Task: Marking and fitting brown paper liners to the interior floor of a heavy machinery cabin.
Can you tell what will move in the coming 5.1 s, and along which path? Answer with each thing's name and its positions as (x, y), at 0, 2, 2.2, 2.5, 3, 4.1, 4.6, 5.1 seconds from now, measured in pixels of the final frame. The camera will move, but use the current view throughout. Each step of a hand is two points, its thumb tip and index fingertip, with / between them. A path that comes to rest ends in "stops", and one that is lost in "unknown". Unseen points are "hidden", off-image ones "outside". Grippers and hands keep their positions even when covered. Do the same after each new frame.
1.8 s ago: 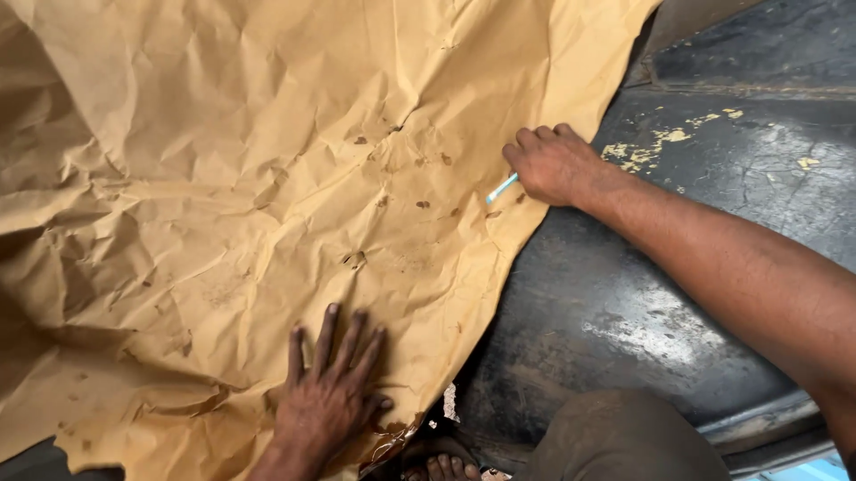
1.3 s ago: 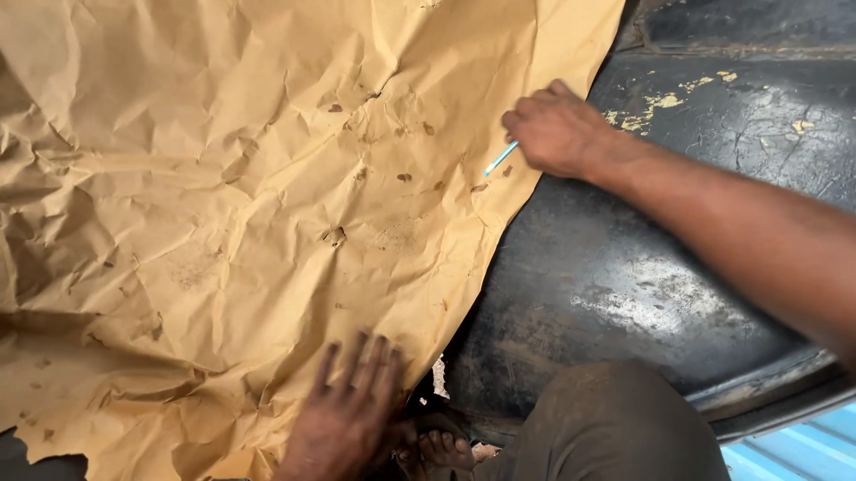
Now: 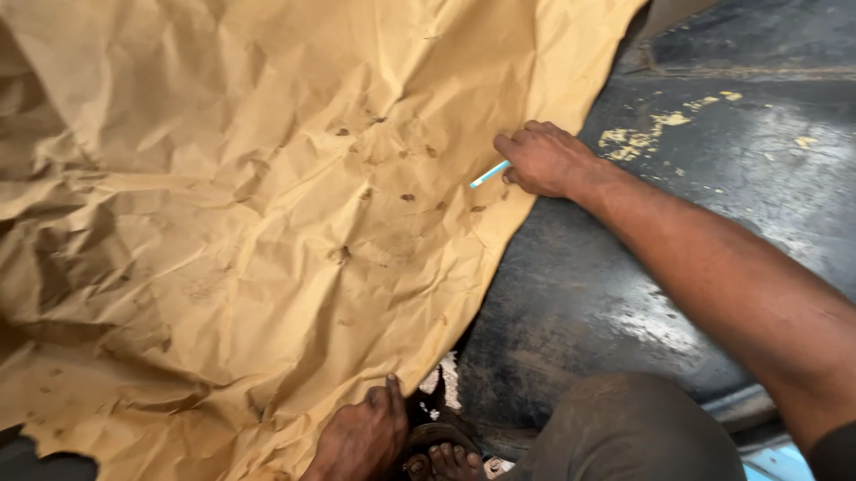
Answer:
large brown paper sheet: (274, 214) (342, 150) (384, 113) (420, 80) (459, 103) (556, 53) (507, 6) (465, 26)
light blue pen: (496, 170) (422, 259) (422, 259) hidden hidden hidden hidden hidden
right hand: (506, 181)/(509, 154) (410, 166)/(412, 98) (431, 186)/(434, 120) (481, 224)/(478, 163) (500, 283)/(490, 230) (616, 205)/(647, 164) (612, 130)/(621, 99) (593, 178)/(603, 146)

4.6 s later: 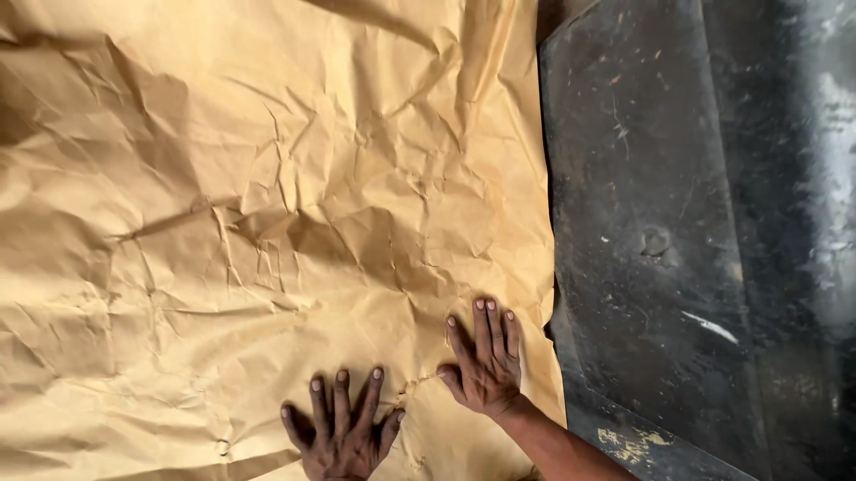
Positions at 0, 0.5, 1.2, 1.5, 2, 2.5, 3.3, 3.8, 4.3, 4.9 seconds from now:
large brown paper sheet: (281, 267) (260, 275) (317, 357) (283, 435) (265, 416) (259, 352) (303, 343) (290, 343) (234, 366) (229, 375)
left hand: (400, 407)/(377, 367) (402, 469)/(376, 435) (399, 466)/(381, 417) (422, 438)/(417, 376) (419, 427)/(409, 391) (494, 413)/(498, 357) (517, 405)/(517, 334) (511, 394)/(511, 312) (506, 386)/(497, 280) (494, 293)/(474, 214)
right hand: (442, 368)/(451, 314) (438, 423)/(447, 369) (446, 443)/(473, 391) outside outside (477, 470)/(471, 441) outside/(515, 454) (480, 467)/(486, 435) (422, 432)/(457, 388) (418, 455)/(451, 402)

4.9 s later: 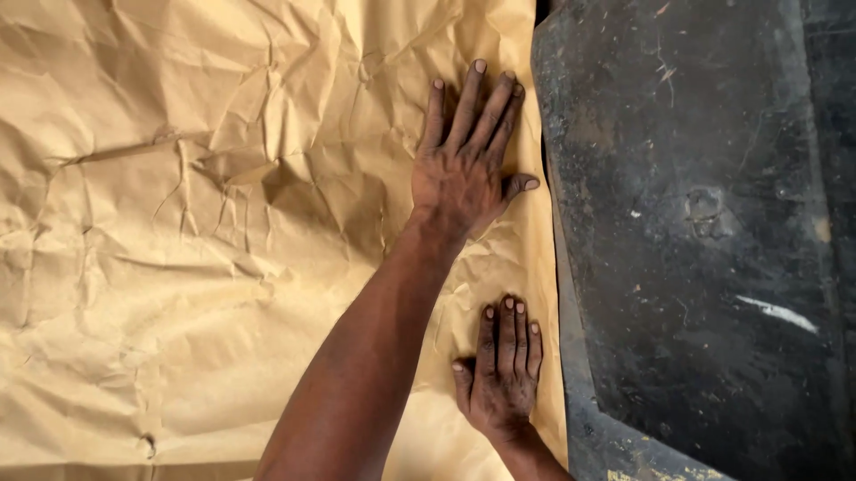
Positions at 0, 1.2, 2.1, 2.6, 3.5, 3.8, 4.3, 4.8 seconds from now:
large brown paper sheet: (261, 267) (288, 270) (281, 270) (273, 257) (273, 261) (325, 270) (424, 306) (429, 315)
left hand: (544, 183)/(521, 90) (573, 230)/(561, 143) (554, 296)/(558, 218) (541, 220)/(560, 160) (543, 218)/(541, 118) (588, 256)/(596, 178) outside/(636, 386) outside/(643, 387)
right hand: (460, 357)/(493, 307) (460, 341)/(508, 289) (452, 390)/(511, 338) (457, 304)/(520, 247) (464, 309)/(512, 257) (493, 460)/(539, 411) outside outside

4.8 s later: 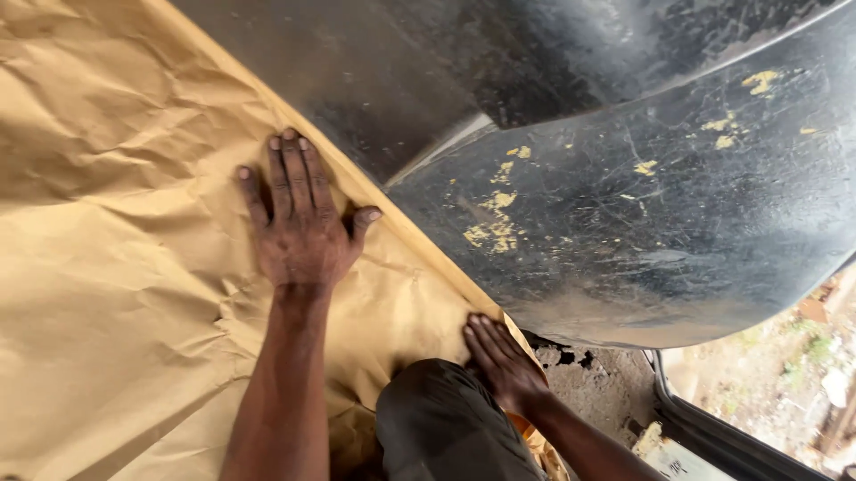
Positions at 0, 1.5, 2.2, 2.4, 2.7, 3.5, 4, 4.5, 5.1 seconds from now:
large brown paper sheet: (187, 261) (122, 304) (80, 284) (64, 294) (19, 349) (135, 397) (135, 397) (135, 397) (103, 323)
light blue pen: hidden hidden hidden hidden hidden hidden hidden outside (447, 274)
left hand: (379, 207)/(305, 140) outside outside outside outside outside outside outside (318, 182)/(252, 122)
right hand: (478, 358)/(463, 323) (202, 304)/(192, 211) (189, 312)/(134, 237) (185, 311)/(130, 232) (174, 311)/(121, 231) (340, 365)/(330, 325) (334, 461)/(322, 423) outside (446, 297)/(432, 292)

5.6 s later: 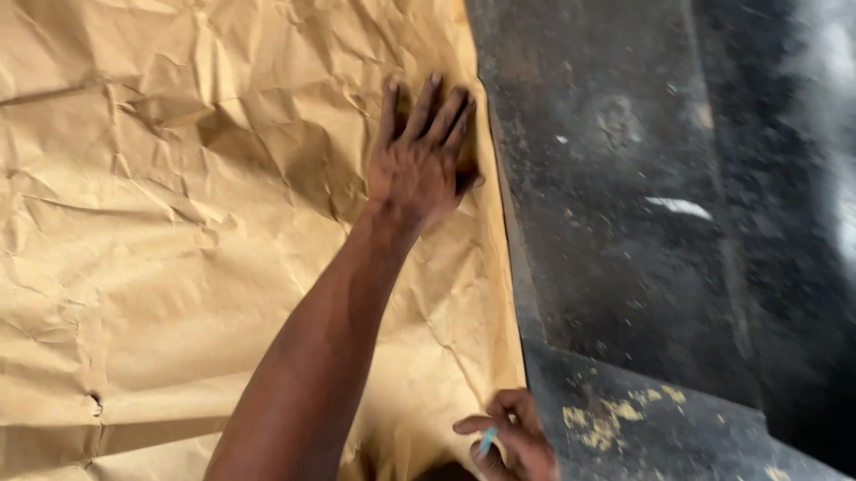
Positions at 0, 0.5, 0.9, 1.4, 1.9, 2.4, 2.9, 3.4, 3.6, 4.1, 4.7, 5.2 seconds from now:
large brown paper sheet: (241, 247) (235, 207) stops
light blue pen: (487, 440) (478, 300) (463, 170) (457, 146) (454, 141) (455, 151) (462, 163) (468, 171) (467, 172) (473, 165) (475, 168) (474, 191)
left hand: (488, 182)/(476, 102) (481, 142)/(484, 82) (457, 120)/(474, 78) (459, 123)/(469, 76) (456, 117)/(467, 73) (459, 114)/(468, 67) (472, 117)/(474, 48) (461, 141)/(470, 67) (463, 135)/(477, 63) (462, 165)/(478, 108) (468, 170)/(480, 111) (475, 166)/(483, 108)
right hand: (479, 441)/(468, 423) (460, 287)/(464, 260) (446, 189)/(464, 143) (440, 169)/(457, 120) (438, 165)/(455, 114) (440, 170)/(458, 126) (445, 180)/(467, 135) (450, 187)/(473, 144) (451, 186)/(474, 143) (457, 186)/(478, 140) (459, 185)/(480, 142) (456, 206)/(479, 166)

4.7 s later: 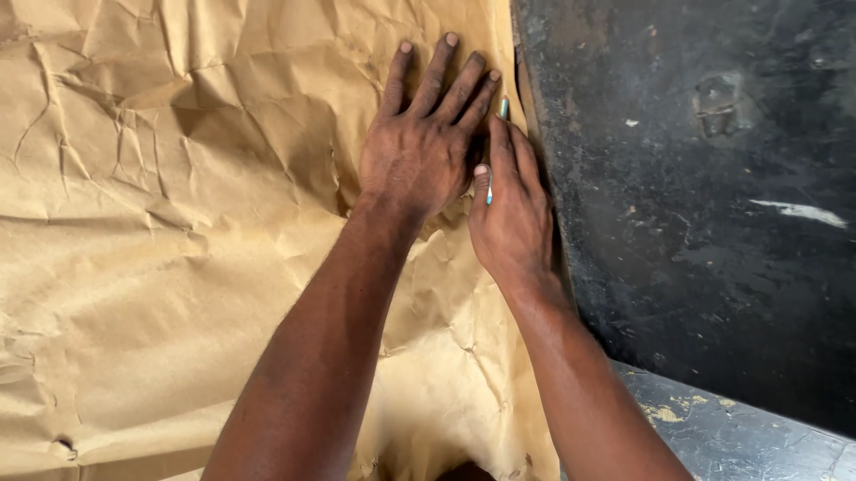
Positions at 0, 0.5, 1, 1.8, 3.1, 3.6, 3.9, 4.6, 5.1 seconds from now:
light blue pen: (498, 150) (499, 178) (504, 199) (501, 228) (517, 297) (522, 326) (525, 345) (536, 386) (544, 400)
left hand: (490, 153)/(497, 76) (498, 146)/(501, 72) (511, 173)/(507, 68) (518, 150)/(510, 57) (500, 287)/(526, 239) (513, 302)/(531, 232) (515, 303)/(533, 234) (524, 301)/(544, 236) (554, 348)/(548, 259)
right hand: (481, 173)/(502, 117) (480, 198)/(503, 146) (483, 219)/(507, 168) (482, 246)/(505, 199) (501, 315)/(528, 273) (506, 343)/(530, 301) (510, 365)/(532, 324) (518, 413)/(539, 373) (525, 435)/(544, 396)

